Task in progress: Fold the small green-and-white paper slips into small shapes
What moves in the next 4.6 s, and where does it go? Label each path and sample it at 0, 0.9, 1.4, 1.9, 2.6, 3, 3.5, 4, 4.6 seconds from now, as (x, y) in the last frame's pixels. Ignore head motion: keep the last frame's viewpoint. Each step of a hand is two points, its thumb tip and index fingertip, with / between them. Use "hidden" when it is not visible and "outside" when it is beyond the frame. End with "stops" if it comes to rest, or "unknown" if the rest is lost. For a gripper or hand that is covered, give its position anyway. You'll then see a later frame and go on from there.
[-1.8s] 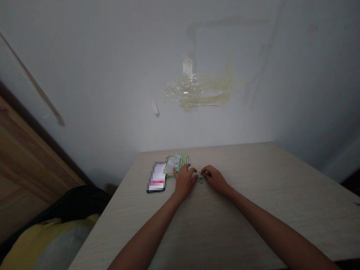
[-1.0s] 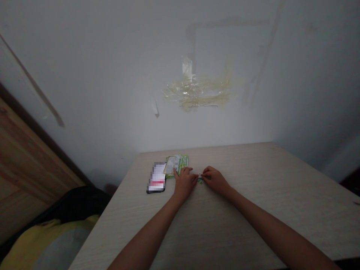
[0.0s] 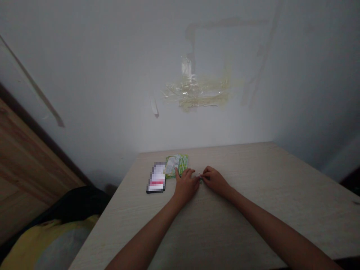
left hand: (199, 181)/(201, 178) (199, 182)/(201, 179) (197, 180)/(197, 180) (197, 181)/(197, 181) (196, 179)/(195, 181) (195, 179)/(195, 182) (197, 183)/(199, 183) stops

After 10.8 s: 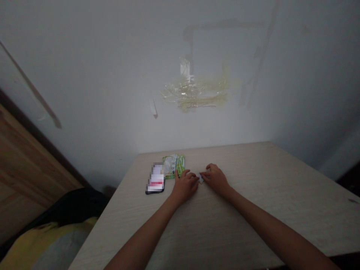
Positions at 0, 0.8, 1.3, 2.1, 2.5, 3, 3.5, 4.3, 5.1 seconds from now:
left hand: (197, 183)/(201, 179) (199, 184)/(201, 177) (199, 184)/(201, 177) (199, 185)/(200, 177) (199, 185)/(200, 176) (197, 182)/(198, 173) (196, 181)/(192, 171) (196, 182)/(197, 176) (195, 181)/(195, 170)
right hand: (202, 175)/(200, 174) (203, 177)/(201, 178) (203, 177)/(200, 177) (205, 183)/(202, 185) (204, 176)/(201, 172) (203, 179)/(202, 171) (204, 179)/(202, 172) (205, 180)/(205, 172) (209, 176)/(203, 175)

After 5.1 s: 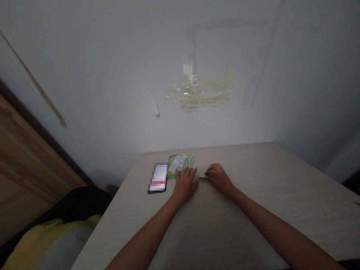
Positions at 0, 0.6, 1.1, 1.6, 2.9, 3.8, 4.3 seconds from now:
left hand: (197, 181)/(197, 170) (198, 183)/(198, 178) (197, 183)/(197, 179) (197, 181)/(196, 180) (196, 178)/(194, 179) (197, 179)/(197, 177) (198, 181)/(198, 179)
right hand: (211, 176)/(205, 175) (207, 179)/(201, 176) (206, 179)/(203, 179) stops

